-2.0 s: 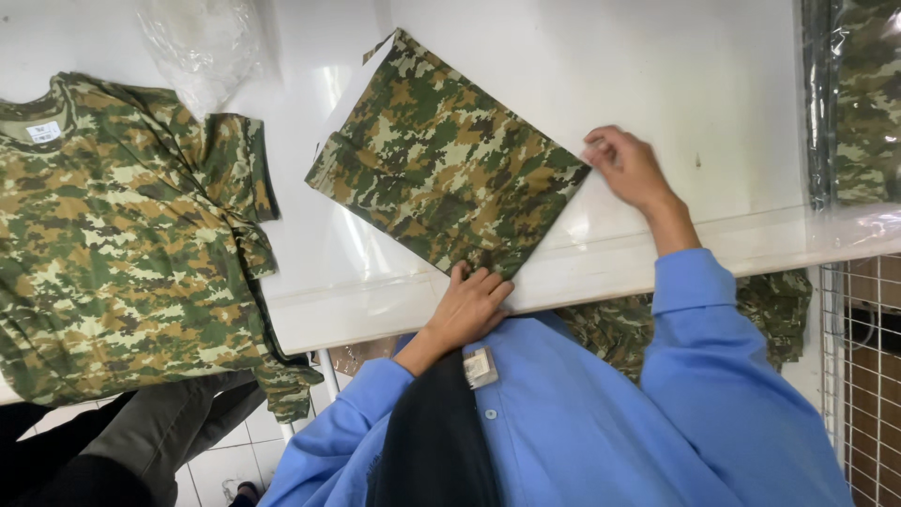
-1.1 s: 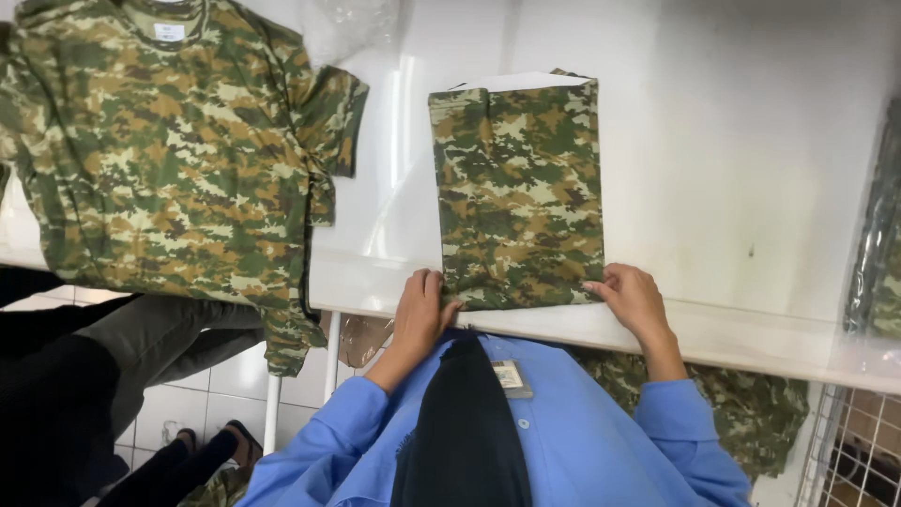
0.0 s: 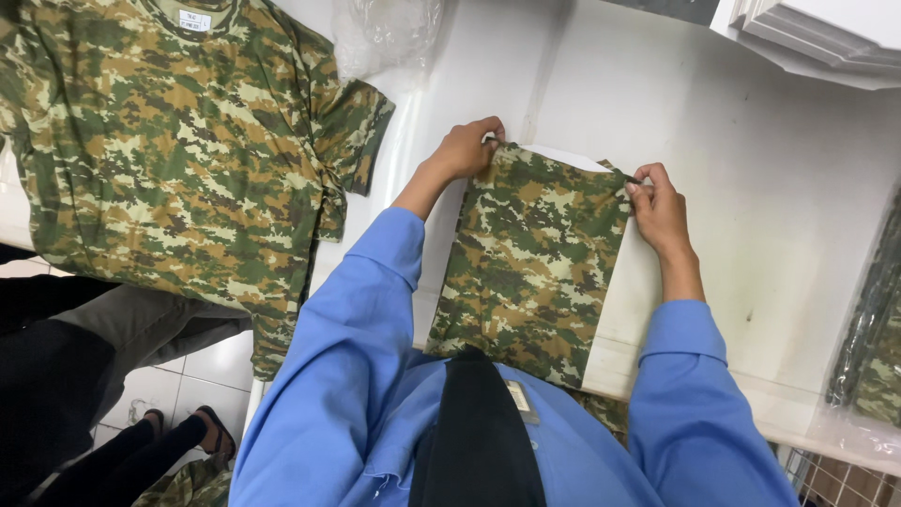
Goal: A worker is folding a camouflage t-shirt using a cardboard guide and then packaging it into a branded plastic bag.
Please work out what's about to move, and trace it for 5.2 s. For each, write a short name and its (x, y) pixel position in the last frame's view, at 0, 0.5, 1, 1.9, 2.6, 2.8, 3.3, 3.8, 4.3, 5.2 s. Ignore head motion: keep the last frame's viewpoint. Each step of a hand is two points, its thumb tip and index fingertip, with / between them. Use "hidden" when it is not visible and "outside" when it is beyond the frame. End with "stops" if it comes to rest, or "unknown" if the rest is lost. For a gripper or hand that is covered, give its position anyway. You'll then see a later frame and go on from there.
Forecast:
folded camouflage t-shirt with cardboard insert: (535, 263) (535, 262) (539, 256) (528, 262) (519, 250) (525, 250) (526, 259) (521, 258) (520, 255) (505, 243)
left hand: (499, 154)/(503, 148) (496, 151)/(491, 139) (489, 144)/(475, 141) (437, 340)/(438, 351) (429, 343)/(418, 341) (430, 356)/(414, 336) (460, 330)/(484, 288) (476, 146)/(470, 148) (488, 138)/(485, 121) (441, 152)/(443, 141)
right hand: (634, 192)/(635, 188) (631, 191)/(635, 191) (627, 193)/(644, 193) (486, 156)/(490, 153) (521, 218)/(520, 194) (534, 316)/(538, 282) (565, 301)/(569, 271) (612, 184)/(617, 185) (626, 185)/(630, 189) (576, 218)/(597, 212)

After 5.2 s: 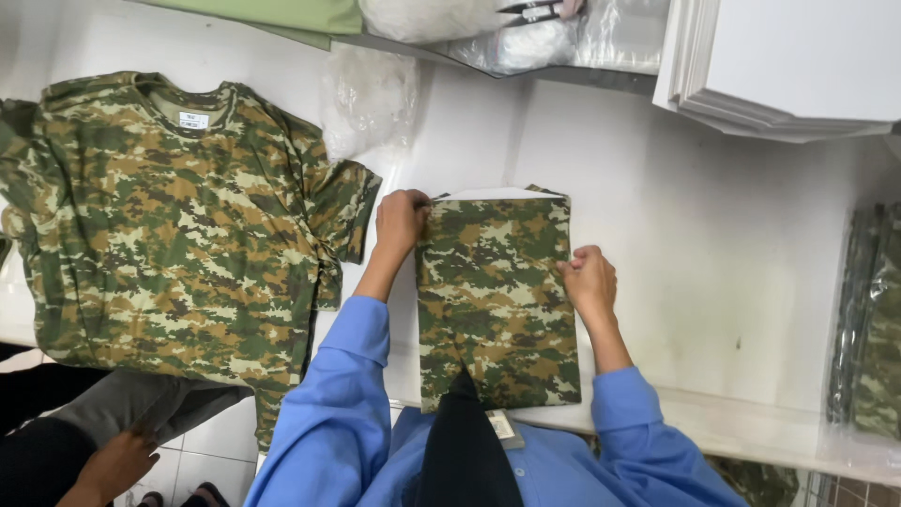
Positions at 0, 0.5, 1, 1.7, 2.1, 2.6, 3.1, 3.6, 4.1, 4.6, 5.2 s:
folded camouflage t-shirt with cardboard insert: (497, 299) (558, 268) (541, 289) (538, 302) (539, 300) (541, 306) (548, 284) stops
clear plastic bag with yellow logo: hidden hidden hidden hidden hidden outside outside outside outside (875, 182) (586, 279)
left hand: (428, 220)/(429, 209) (487, 413)/(475, 405) (529, 394)/(524, 339) (567, 419)/(585, 386) (577, 463)/(602, 449) (607, 418)/(617, 389) (734, 425)/(735, 375) outside outside outside (538, 254)/(548, 265)
right hand: (560, 268)/(580, 261) (489, 238)/(491, 225) (618, 345)/(614, 328) (623, 242)/(640, 211) (710, 233)/(726, 209) outside outside outside outside unknown

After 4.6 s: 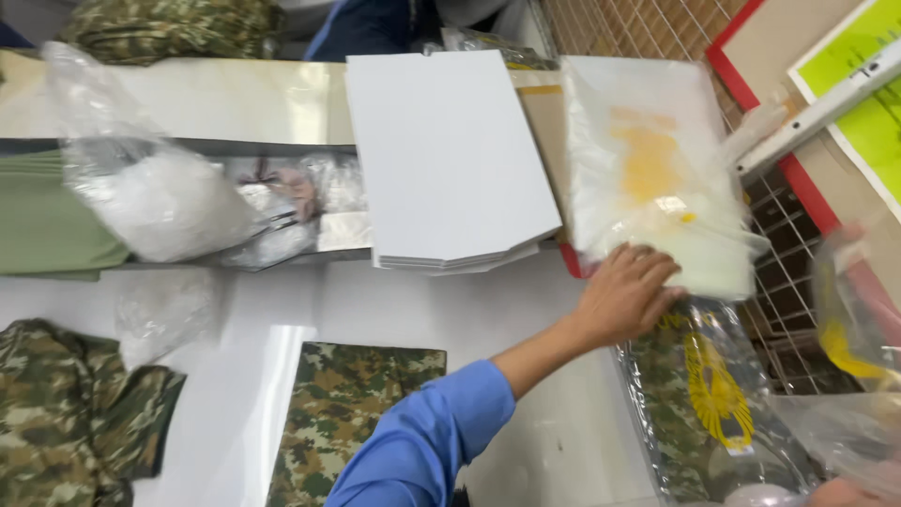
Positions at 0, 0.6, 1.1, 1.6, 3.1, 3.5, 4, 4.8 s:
clear plastic bag with yellow logo: (532, 296) (359, 432) (328, 427) (334, 417) (323, 414) (311, 409) (295, 383) (305, 290)
left hand: (674, 293)/(672, 276) (318, 419)/(330, 427) outside outside outside outside (271, 505)/(267, 470) (283, 336)/(285, 324)

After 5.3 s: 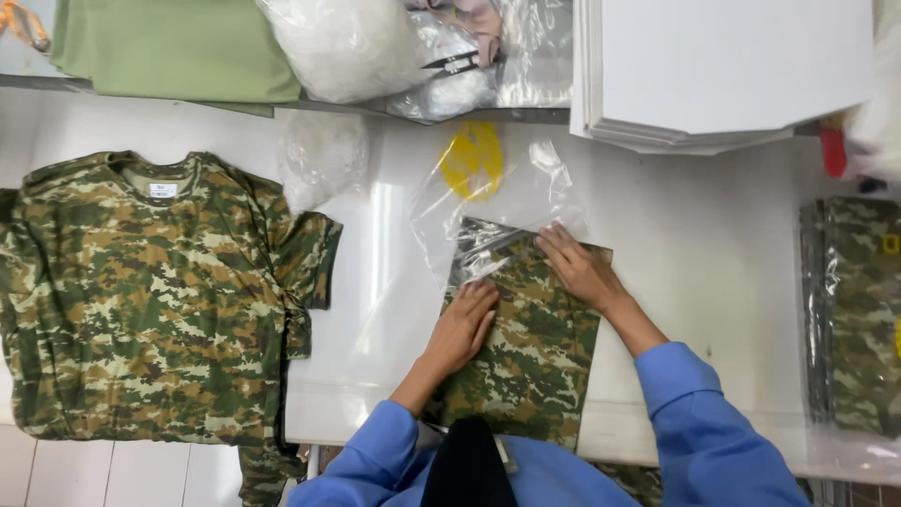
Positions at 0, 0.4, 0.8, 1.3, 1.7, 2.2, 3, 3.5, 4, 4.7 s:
folded camouflage t-shirt with cardboard insert: (521, 338) (515, 338) (488, 318) (488, 318) (488, 318) (488, 318) (522, 274) (486, 301) (469, 303) (507, 261)
clear plastic bag with yellow logo: (486, 183) (488, 189) (501, 180) (508, 181) (509, 180) (483, 245) (515, 271) (468, 298) (453, 305) (498, 269)
left hand: (495, 323)/(502, 300) (567, 247)/(574, 233) (586, 234)/(585, 231) (544, 276)/(546, 256) (432, 271)/(428, 252) (399, 346)/(399, 342) (469, 391)/(470, 386) (592, 372)/(590, 368) (592, 359)/(591, 354) (510, 394)/(508, 381)
right hand: (544, 269)/(533, 244) (586, 299)/(608, 291) (578, 273)/(573, 272) (577, 269)/(595, 260) (580, 276)/(590, 267) (551, 366)/(553, 369) (576, 373)/(579, 372) (554, 410)/(562, 381) (551, 410)/(556, 389) (557, 363)/(564, 341)

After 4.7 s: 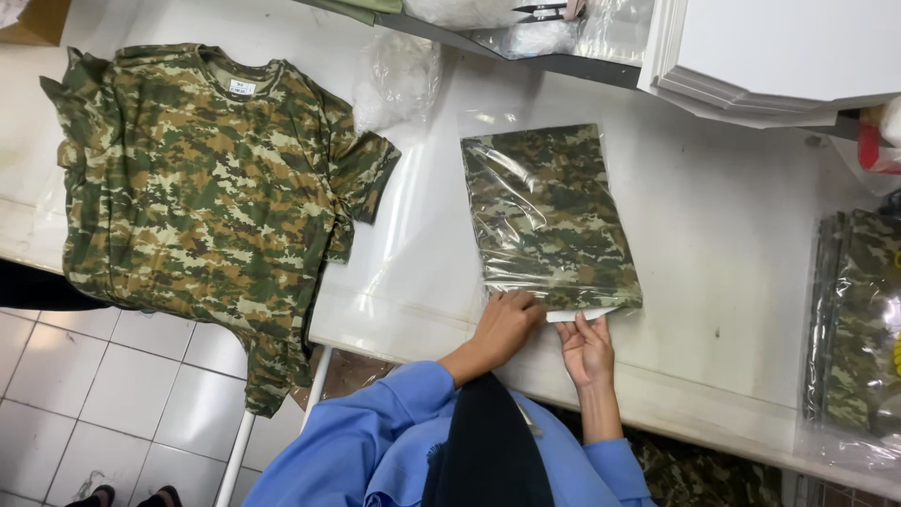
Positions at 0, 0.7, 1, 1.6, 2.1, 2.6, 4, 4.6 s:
folded camouflage t-shirt with cardboard insert: (549, 223) (574, 190) (544, 227) (519, 218) (521, 217) (535, 261) (511, 197) (507, 202)
clear plastic bag with yellow logo: (546, 218) (575, 198) (547, 232) (523, 225) (523, 227) (543, 267) (511, 206) (508, 211)
left hand: (540, 329)/(541, 316) (529, 317)/(525, 317) (633, 339)/(652, 304) (531, 346)/(532, 302) (473, 309)/(459, 292) (493, 350)/(471, 354) (478, 303)/(476, 302) (435, 298)/(426, 280)
right hand: (581, 320)/(592, 302) (584, 284)/(602, 269) (583, 318)/(589, 297) (662, 318)/(670, 308) (597, 295)/(628, 290) (612, 332)/(637, 320) (488, 331)/(482, 321) (469, 312)/(462, 300)

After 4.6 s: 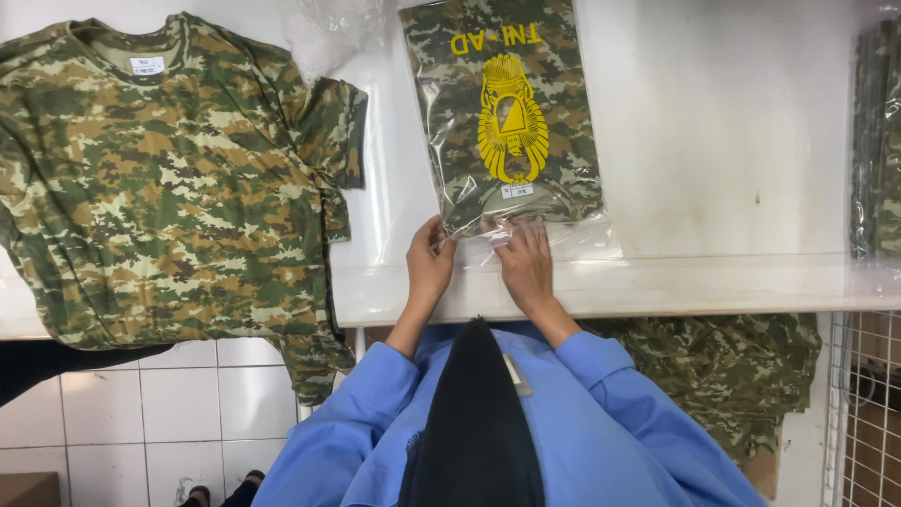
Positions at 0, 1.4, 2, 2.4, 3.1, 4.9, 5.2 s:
folded camouflage t-shirt with cardboard insert: (504, 113) (560, 161) outside outside hidden outside outside
clear plastic bag with yellow logo: (508, 124) (568, 170) outside outside outside stops
unfolded camouflage t-shirt: hidden hidden hidden hidden (774, 386) outside outside
left hand: (457, 244)/(440, 227) (500, 256)/(489, 252) (743, 222)/(742, 198) (612, 289)/(608, 285) (597, 346)/(599, 337) (849, 477)/(867, 462) (755, 218)/(767, 201)
right hand: (498, 250)/(487, 239) (576, 276)/(608, 274) (873, 317)/(898, 314) outside (755, 360)/(749, 352) unknown

